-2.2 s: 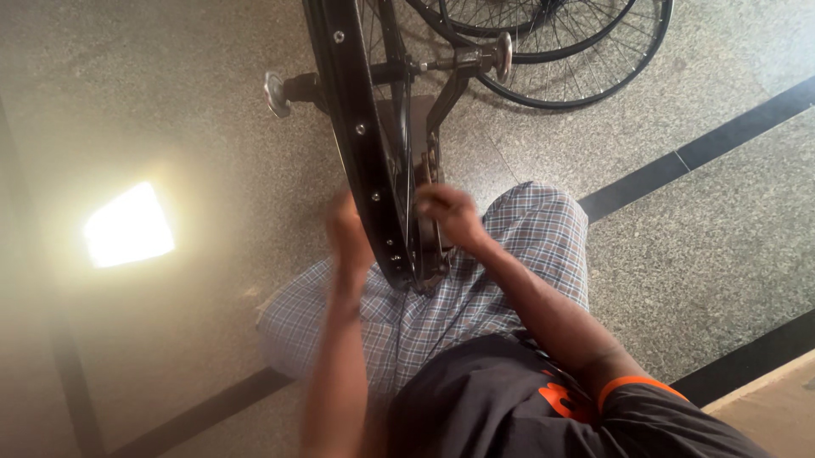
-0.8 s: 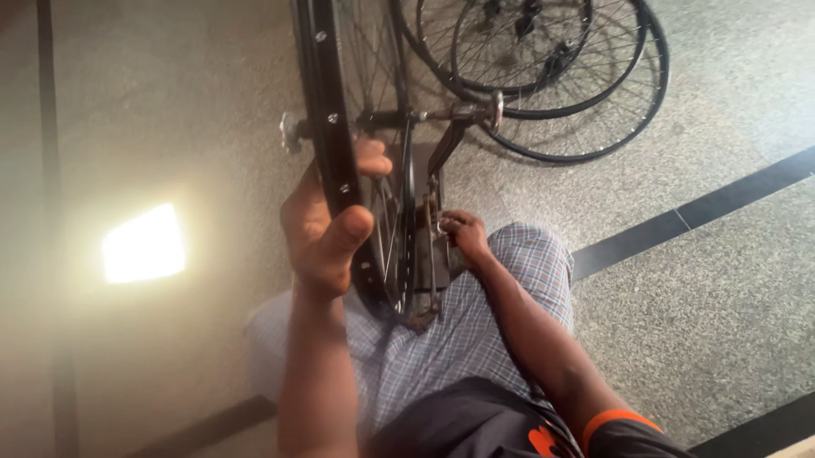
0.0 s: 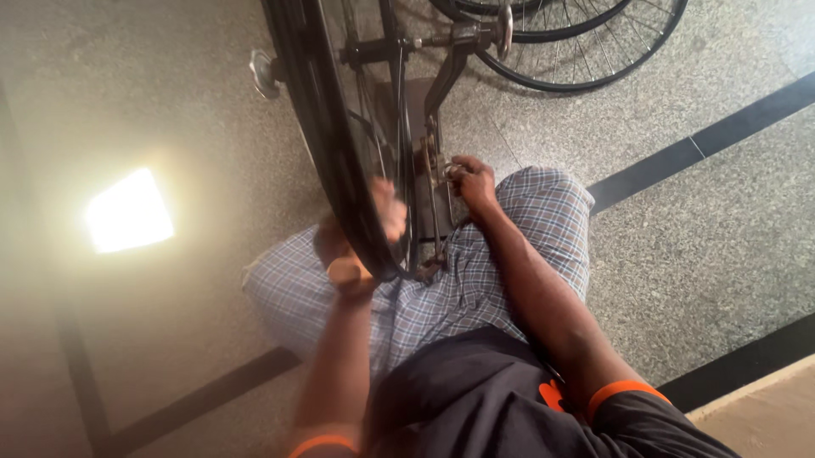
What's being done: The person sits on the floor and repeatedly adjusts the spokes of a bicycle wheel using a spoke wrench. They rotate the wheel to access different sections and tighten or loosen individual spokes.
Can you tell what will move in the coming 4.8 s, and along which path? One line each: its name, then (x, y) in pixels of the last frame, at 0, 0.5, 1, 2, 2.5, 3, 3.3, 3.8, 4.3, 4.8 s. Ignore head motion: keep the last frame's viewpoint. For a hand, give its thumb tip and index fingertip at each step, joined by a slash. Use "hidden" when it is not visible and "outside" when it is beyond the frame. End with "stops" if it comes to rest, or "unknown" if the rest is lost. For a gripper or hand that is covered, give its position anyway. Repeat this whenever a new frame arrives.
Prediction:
black spoked bicycle wheel: (346, 114) (345, 125) (340, 128) (356, 133) (357, 141) (356, 143) (359, 144) (359, 147) (354, 144) (351, 140)
small metal spoke wrench: (451, 172) (447, 175) (443, 182) (431, 202) (425, 211) (424, 221) (424, 226) (422, 226) (417, 254) (441, 194)
left hand: (353, 247)/(384, 205) (391, 153)/(396, 150) (397, 144)/(400, 141) (396, 145)/(398, 141) (393, 143)/(396, 140) (391, 143)/(396, 140) (390, 142)/(395, 139) (389, 143)/(395, 139) (389, 144)/(398, 140) (390, 160)/(399, 156)
right hand: (454, 171)/(451, 161) (448, 172)/(442, 164) (444, 179)/(439, 172) (436, 210)/(428, 202) (433, 226)/(420, 215) (435, 233)/(420, 222) (427, 245)/(420, 230) (421, 242)/(416, 226) (410, 284)/(414, 261) (445, 203)/(437, 196)

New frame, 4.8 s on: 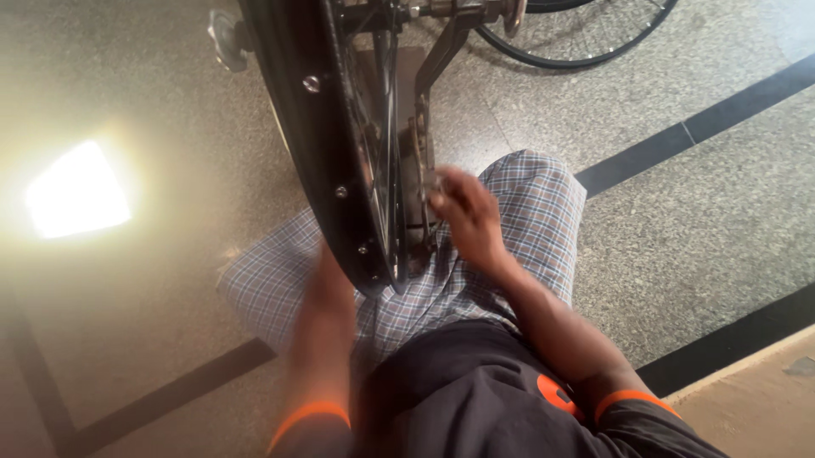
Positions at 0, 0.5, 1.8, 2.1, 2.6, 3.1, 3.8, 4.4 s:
black spoked bicycle wheel: (334, 121) (330, 132) (347, 98) (348, 89) (311, 97) (278, 101) (265, 75) (261, 99)
small metal spoke wrench: (437, 186) (406, 179) (406, 208) (402, 205) (390, 195) (359, 171) (352, 143) hidden
left hand: (379, 145)/(388, 139) (376, 192)/(384, 186) (414, 217)/(384, 211) (383, 235)/(382, 227) (306, 276)/(329, 222) (248, 265)/(239, 183) (294, 216)/(297, 166) (223, 237)/(229, 144)
right hand: (441, 196)/(432, 188) (409, 179)/(407, 170) (422, 206)/(409, 203) (393, 245)/(385, 233) (381, 219)/(326, 198) (273, 177)/(331, 152) (333, 156)/(338, 130) (299, 184)/(295, 121)

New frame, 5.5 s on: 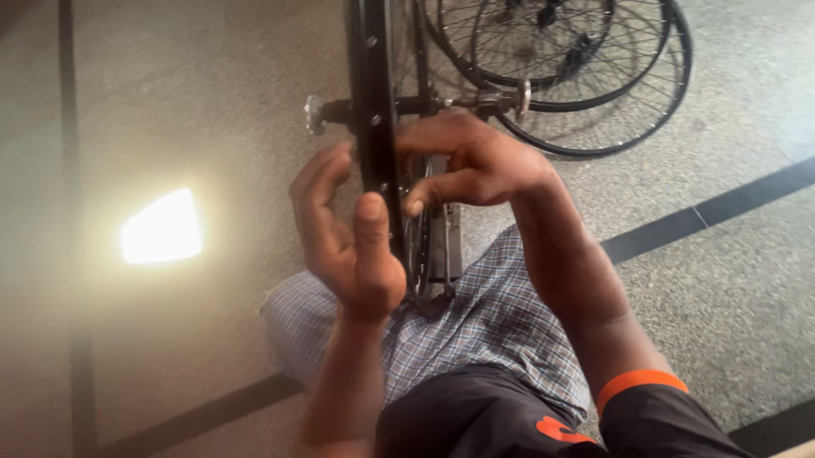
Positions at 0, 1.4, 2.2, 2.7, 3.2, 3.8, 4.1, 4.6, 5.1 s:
black spoked bicycle wheel: (385, 127) (377, 142) (376, 134) (382, 134) (394, 131) (402, 148) (412, 147) (388, 183) (387, 183)
small metal spoke wrench: hidden (411, 183) hidden hidden (429, 197) (445, 202) (520, 177) (470, 202) (451, 187)
left hand: (366, 203)/(347, 161) (351, 186)/(350, 147) (352, 196)/(352, 152) (360, 188)/(364, 150) (372, 200)/(375, 159) (394, 163)/(361, 76) (386, 198)/(378, 90) (393, 249)/(395, 252) (396, 243)/(400, 238)
right hand: (418, 209)/(379, 161) (410, 182)/(396, 170) (370, 182)/(406, 195) (408, 189)/(388, 166) (401, 205)/(398, 174) (470, 213)/(462, 206) (530, 175)/(517, 174) (460, 204)/(463, 193) (434, 194)/(447, 189)

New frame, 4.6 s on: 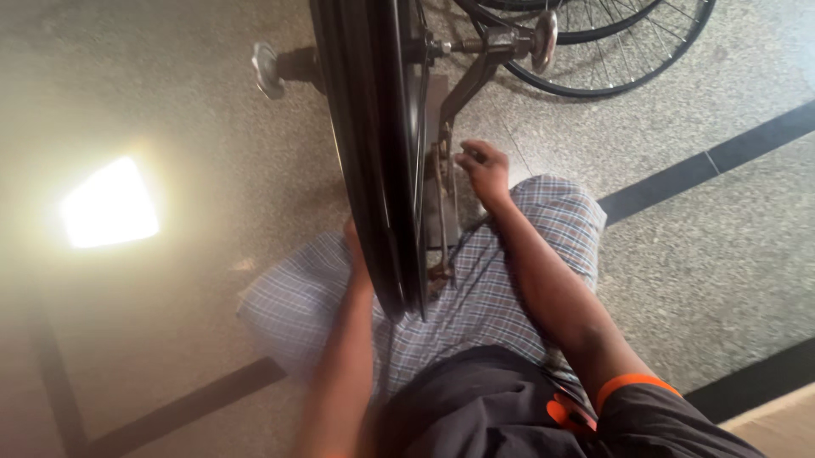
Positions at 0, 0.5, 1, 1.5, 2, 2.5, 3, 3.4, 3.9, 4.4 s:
black spoked bicycle wheel: (374, 134) (374, 132) (388, 135) (377, 142) (381, 140) (385, 141) (381, 141) (388, 141) (376, 144) (385, 152)
small metal spoke wrench: (469, 153) (448, 136) (448, 136) (449, 136) (449, 137) (450, 136) (448, 136) (449, 136) hidden hidden
left hand: (382, 210)/(384, 212) (385, 202)/(390, 195) (394, 224)/(387, 205) (385, 228)/(394, 223) (401, 229)/(400, 219) (396, 215)/(401, 205) (392, 210)/(402, 201) (393, 210)/(402, 199) (388, 298)/(390, 292) (402, 234)/(403, 228)
right hand: (457, 156)/(461, 143) (429, 144)/(443, 138) (432, 144)/(447, 138) stops

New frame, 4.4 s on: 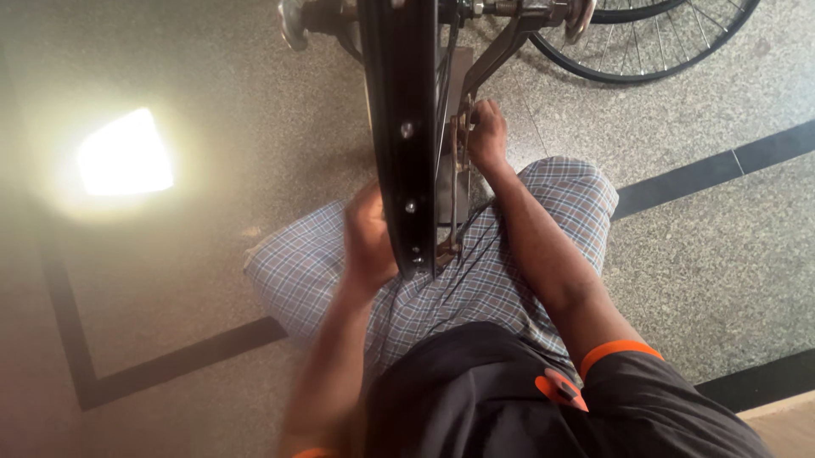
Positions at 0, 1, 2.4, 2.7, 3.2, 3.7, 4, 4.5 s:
black spoked bicycle wheel: (406, 121) (376, 122) (413, 119) (413, 117) (412, 122) (398, 131) (405, 122) (420, 54)
small metal spoke wrench: hidden (466, 162) hidden hidden hidden (437, 186) hidden hidden
left hand: (418, 208)/(419, 202) (426, 165)/(428, 154) (435, 186)/(433, 180) (436, 190)/(432, 182) (430, 188)/(432, 186) (441, 188)/(423, 185) (445, 191)/(425, 182) (400, 211)/(437, 202)
right hand: (455, 125)/(471, 120) (482, 148)/(480, 142) (436, 173)/(434, 166) (437, 176)/(435, 174) (436, 179)/(432, 182) (443, 179)/(434, 178) (442, 168)/(439, 165) (436, 180)/(431, 177)

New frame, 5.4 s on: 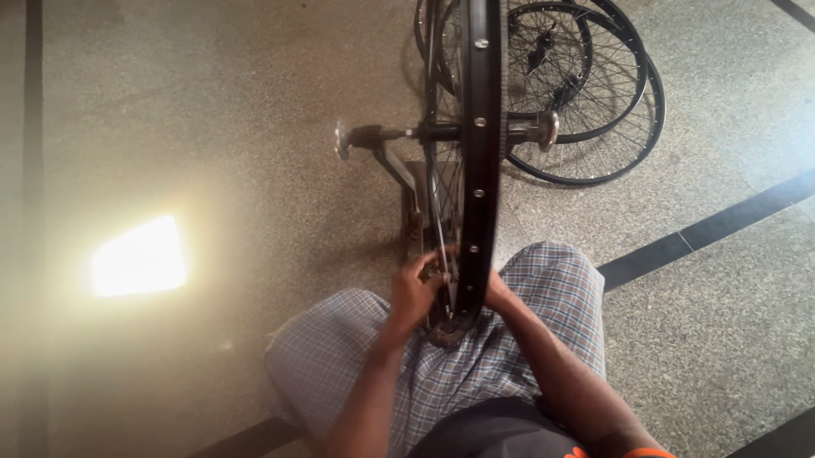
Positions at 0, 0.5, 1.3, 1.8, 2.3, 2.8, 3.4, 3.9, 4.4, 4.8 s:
black spoked bicycle wheel: (466, 146) (479, 162) (416, 209) (405, 212) (399, 219) (406, 219) (418, 208) (416, 203) (437, 213) (413, 220)
small metal spoke wrench: hidden hidden hidden (444, 283) (447, 261) (445, 272) hidden hidden (460, 272) (440, 279)
left hand: (445, 277)/(436, 254) (440, 267)/(432, 247) (443, 280)/(430, 277) (446, 294)/(448, 273) (445, 244)/(435, 224) (443, 278)/(440, 252) (460, 281)/(458, 275) (462, 280)/(442, 276) (448, 293)/(461, 298) (448, 286)/(440, 273)
right hand: (443, 275)/(441, 256) (449, 265)/(439, 254) (446, 286)/(439, 272) (445, 287)/(437, 274) (454, 263)/(449, 252) (446, 276)/(442, 269) (453, 280)/(440, 268) (457, 273)/(446, 260) (458, 276)/(454, 266) (448, 289)/(442, 275)

